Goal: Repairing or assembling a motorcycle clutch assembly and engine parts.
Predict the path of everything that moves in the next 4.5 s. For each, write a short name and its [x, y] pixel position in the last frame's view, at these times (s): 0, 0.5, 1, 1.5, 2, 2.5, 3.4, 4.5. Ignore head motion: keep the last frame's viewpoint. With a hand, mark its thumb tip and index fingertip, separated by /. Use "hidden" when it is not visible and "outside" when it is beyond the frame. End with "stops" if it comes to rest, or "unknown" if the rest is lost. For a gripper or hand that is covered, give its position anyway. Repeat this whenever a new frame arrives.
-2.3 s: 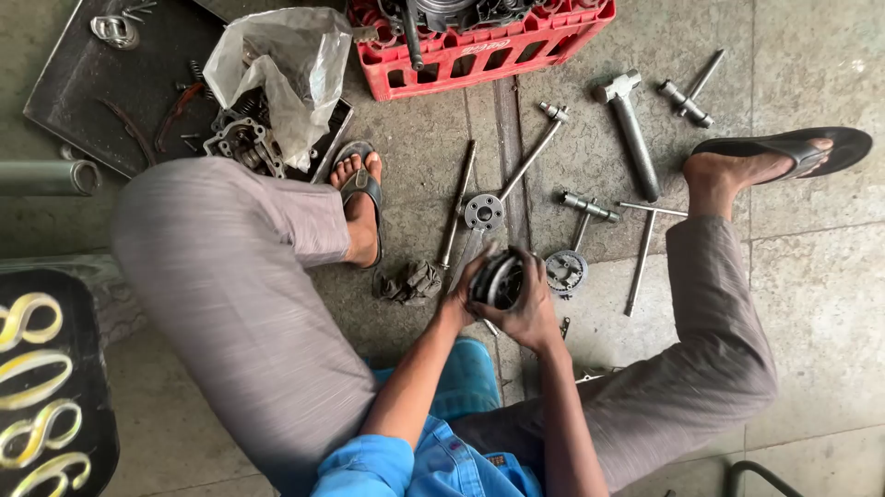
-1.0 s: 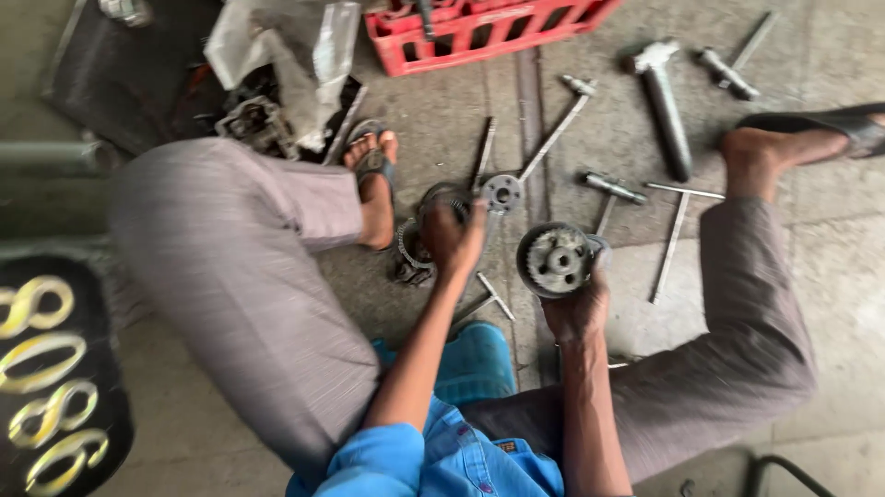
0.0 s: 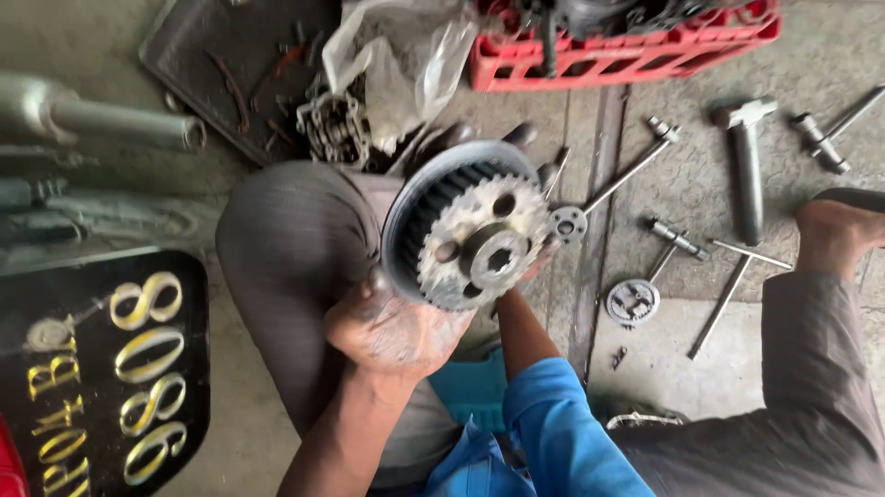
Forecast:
toothed silver clutch hub: [470, 228] [427, 217] [479, 223] [424, 235] [536, 334] [574, 367] stops
left hand: [369, 287]/[416, 255] [332, 315]/[345, 287] [268, 268]/[292, 239] [295, 226]/[342, 193] [422, 343]/[543, 263] [453, 359]/[576, 274] [464, 326]/[574, 301] [499, 315]/[590, 291]
right hand: [536, 226]/[524, 221] [528, 256]/[523, 238] [491, 259]/[494, 239] [522, 271]/[521, 266] [647, 268]/[631, 270] [675, 277]/[684, 274] [695, 282]/[700, 285] [616, 268]/[616, 255]

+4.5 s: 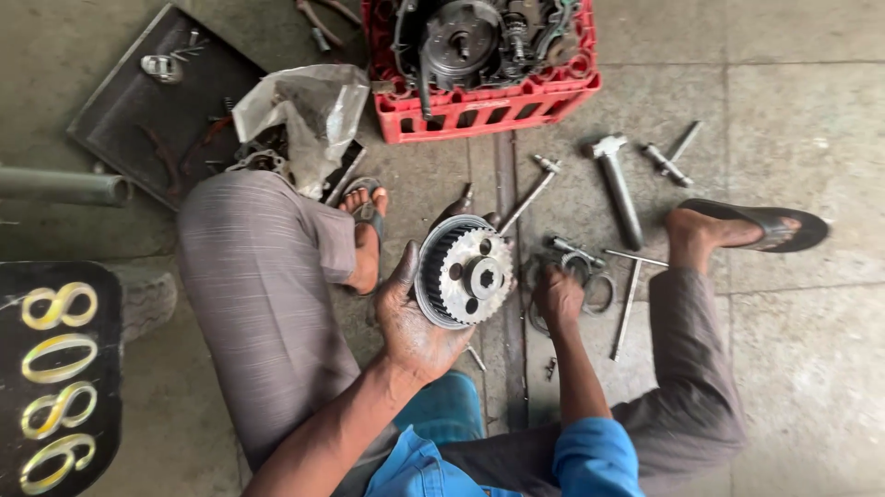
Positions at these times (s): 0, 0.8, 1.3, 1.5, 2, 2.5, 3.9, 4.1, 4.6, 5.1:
toothed silver clutch hub: [466, 272] [498, 325] [483, 345] [474, 361] [494, 396] [479, 401] [463, 269] [462, 277] [492, 311] [500, 344]
smooth steel clutch plate: [556, 276] [522, 321] [503, 336] [501, 352] [474, 412] [468, 426] [454, 270] [455, 278] [483, 310] hidden
tabbed clutch friction plate: hidden hidden hidden hidden hidden hidden [542, 271] [548, 271] [535, 340] [499, 337]
left hand: [407, 242]/[470, 219] [451, 278]/[509, 261] [428, 286]/[505, 273] [425, 297]/[499, 283] [448, 333]/[524, 323] [433, 345]/[506, 314] [414, 266]/[459, 226] [417, 269]/[463, 238] [457, 277]/[494, 268] [457, 299]/[512, 280]
right hand: [543, 279]/[542, 268] [561, 313]/[564, 297] [545, 315]/[555, 289] [542, 336]/[557, 303] [462, 479]/[487, 326] [464, 466]/[474, 359] [542, 275]/[550, 282] [576, 277]/[570, 285] [571, 353]/[577, 327] [549, 353]/[557, 326]

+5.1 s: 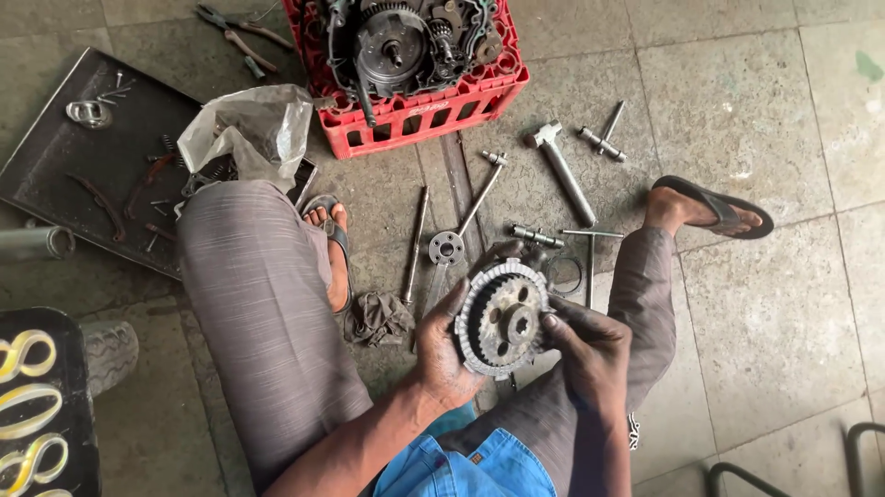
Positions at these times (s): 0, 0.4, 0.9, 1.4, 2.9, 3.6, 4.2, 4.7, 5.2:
toothed silver clutch hub: [506, 318] [516, 321] [493, 303] [476, 269] [498, 296] [499, 314] [503, 306] [511, 311] [513, 316]
tabbed clutch friction plate: [501, 318] [507, 320] [487, 304] [466, 271] [485, 297] hidden hidden [496, 310] [494, 311]
smooth steel clutch plate: hidden hidden hidden [516, 250] [508, 297] [500, 313] [504, 305] [513, 309] [508, 315]
left hand: [460, 282]/[506, 258] [469, 285]/[518, 271] [500, 309]/[503, 257] [449, 266]/[475, 253] [446, 266]/[487, 253] [440, 292]/[495, 274] [450, 279]/[501, 267] [469, 266]/[517, 247] [476, 266]/[520, 259]
right hand: [549, 322]/[551, 297] [527, 381]/[567, 295] [517, 366]/[529, 269] [502, 277]/[503, 259] [514, 342]/[517, 330] [635, 260]/[640, 253] [603, 259]/[622, 234] [503, 376]/[513, 248] [513, 373]/[489, 266]

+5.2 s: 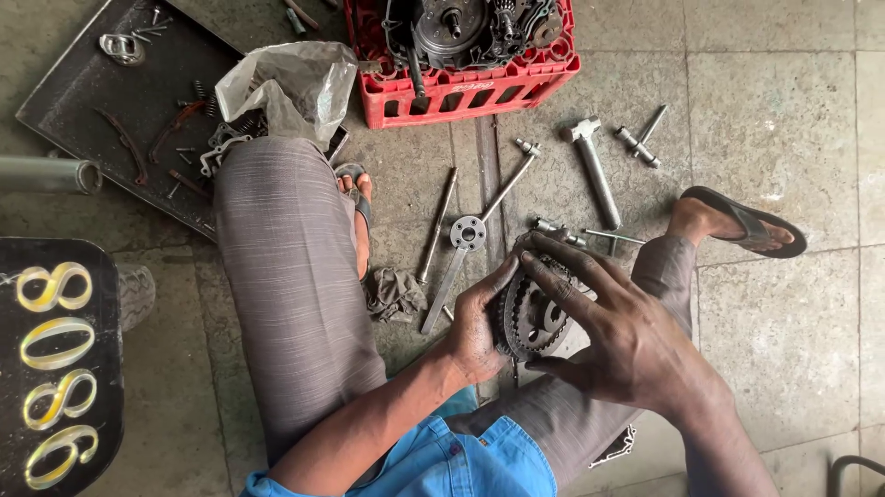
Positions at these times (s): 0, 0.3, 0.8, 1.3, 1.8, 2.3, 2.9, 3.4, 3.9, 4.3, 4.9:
toothed silver clutch hub: [536, 312] [535, 311] [536, 306] [540, 313] [544, 311] [547, 300] [557, 321] [559, 320] [559, 318] [554, 317] [494, 267]
tabbed clutch friction plate: [521, 305] [521, 305] [520, 306] [525, 314] [530, 309] [539, 299] [541, 317] [545, 318] [525, 301] [508, 287] [486, 269]
smooth steel clutch plate: [538, 311] [538, 309] [556, 305] [549, 313] [554, 307] [654, 276] [568, 325] [563, 318] [553, 312] [545, 312] [492, 268]
left hand: [503, 257]/[549, 254] [505, 257]/[548, 232] [499, 257]/[547, 233] [509, 257]/[556, 244] [522, 266]/[554, 242] [512, 249]/[557, 242] [522, 261]/[576, 254] [519, 266]/[573, 267] [523, 260]/[577, 261] [526, 257]/[580, 253] [444, 240]/[490, 229]
right hand: [535, 372]/[525, 257] [526, 376]/[536, 253] [545, 365]/[559, 251] [545, 376]/[532, 270] [557, 367]/[540, 274] [692, 285]/[679, 246] [590, 278]/[600, 255] [578, 281]/[585, 249] [525, 377]/[559, 251] [520, 374]/[553, 251] [573, 253]/[580, 242]

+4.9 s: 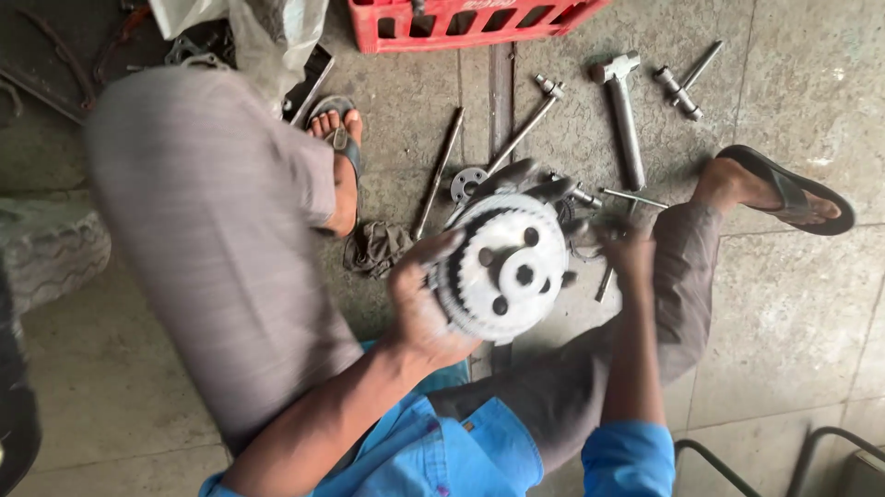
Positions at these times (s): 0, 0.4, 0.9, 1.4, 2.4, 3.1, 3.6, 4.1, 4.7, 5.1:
toothed silver clutch hub: [506, 269] [489, 254] [485, 247] [495, 248] [486, 246] [468, 235] [525, 267] [527, 277] [513, 258] [494, 260]
tabbed clutch friction plate: [495, 271] [481, 257] [476, 248] [485, 250] [477, 245] [460, 237] [511, 269] hidden hidden hidden
smooth steel clutch plate: [503, 271] [483, 254] [479, 248] [489, 248] [479, 245] [463, 236] [514, 268] hidden hidden hidden
tabbed clutch friction plate: hidden hidden hidden hidden [568, 218] [579, 233] [544, 261] [520, 273] [508, 257] [489, 260]
left hand: [446, 232]/[505, 218] [428, 230]/[472, 218] [433, 223]/[475, 208] [437, 231]/[478, 220] [433, 225]/[469, 206] [420, 212]/[462, 187] [478, 228]/[518, 218] [478, 234]/[530, 222] [469, 247]/[517, 225] [441, 245]/[488, 227]
right hand: [594, 225]/[603, 212] [554, 251]/[563, 252] [551, 254]/[551, 254] [553, 227]/[570, 233] [582, 231]/[589, 229] [596, 237]/[602, 238] [597, 268]/[608, 246] [562, 286]/[573, 261] [584, 219]/[598, 213] [570, 205]/[579, 197]

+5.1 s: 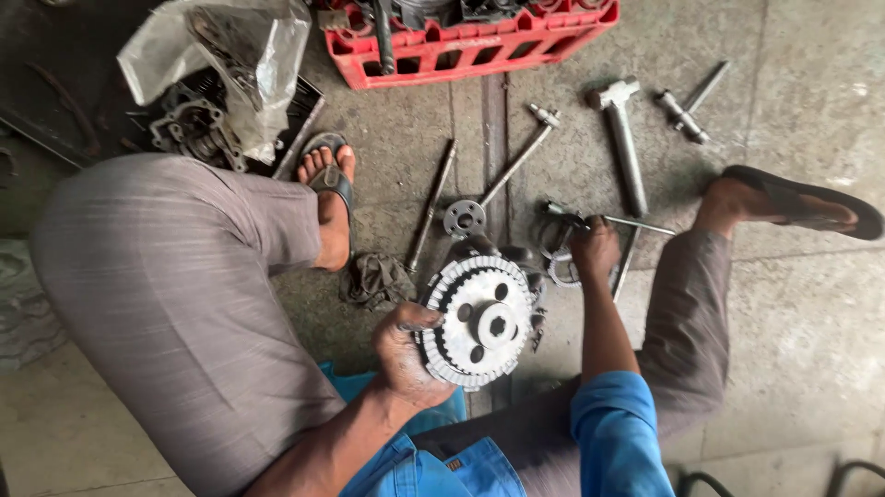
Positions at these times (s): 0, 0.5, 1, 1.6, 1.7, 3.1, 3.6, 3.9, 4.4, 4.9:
toothed silver clutch hub: [483, 322] [476, 309] [502, 358] [504, 357] [503, 355] [518, 384] stops
tabbed clutch friction plate: [477, 322] [469, 313] [490, 360] [490, 358] [489, 355] [505, 383] [508, 389] [508, 389] [509, 386] [515, 385]
smooth steel clutch plate: [567, 237] [585, 223] [501, 365] [501, 374] [503, 369] [516, 403] [524, 404] [524, 407] [523, 400] [526, 388]
left hand: [425, 308]/[478, 283] [433, 290]/[484, 272] [449, 309]/[510, 294] [452, 313]/[504, 299] [453, 313]/[506, 301] [503, 363]/[550, 298] [508, 350]/[557, 294] [506, 346]/[560, 297] [507, 335]/[563, 302] [510, 346]/[563, 330]
right hand: [578, 229]/[588, 220] [602, 230]/[611, 227] [509, 421]/[512, 434] [478, 430]/[490, 446] [481, 424]/[491, 442] [474, 476]/[542, 345] [506, 469]/[525, 350] [521, 467]/[516, 367] [508, 462]/[509, 367] [505, 473]/[524, 352]

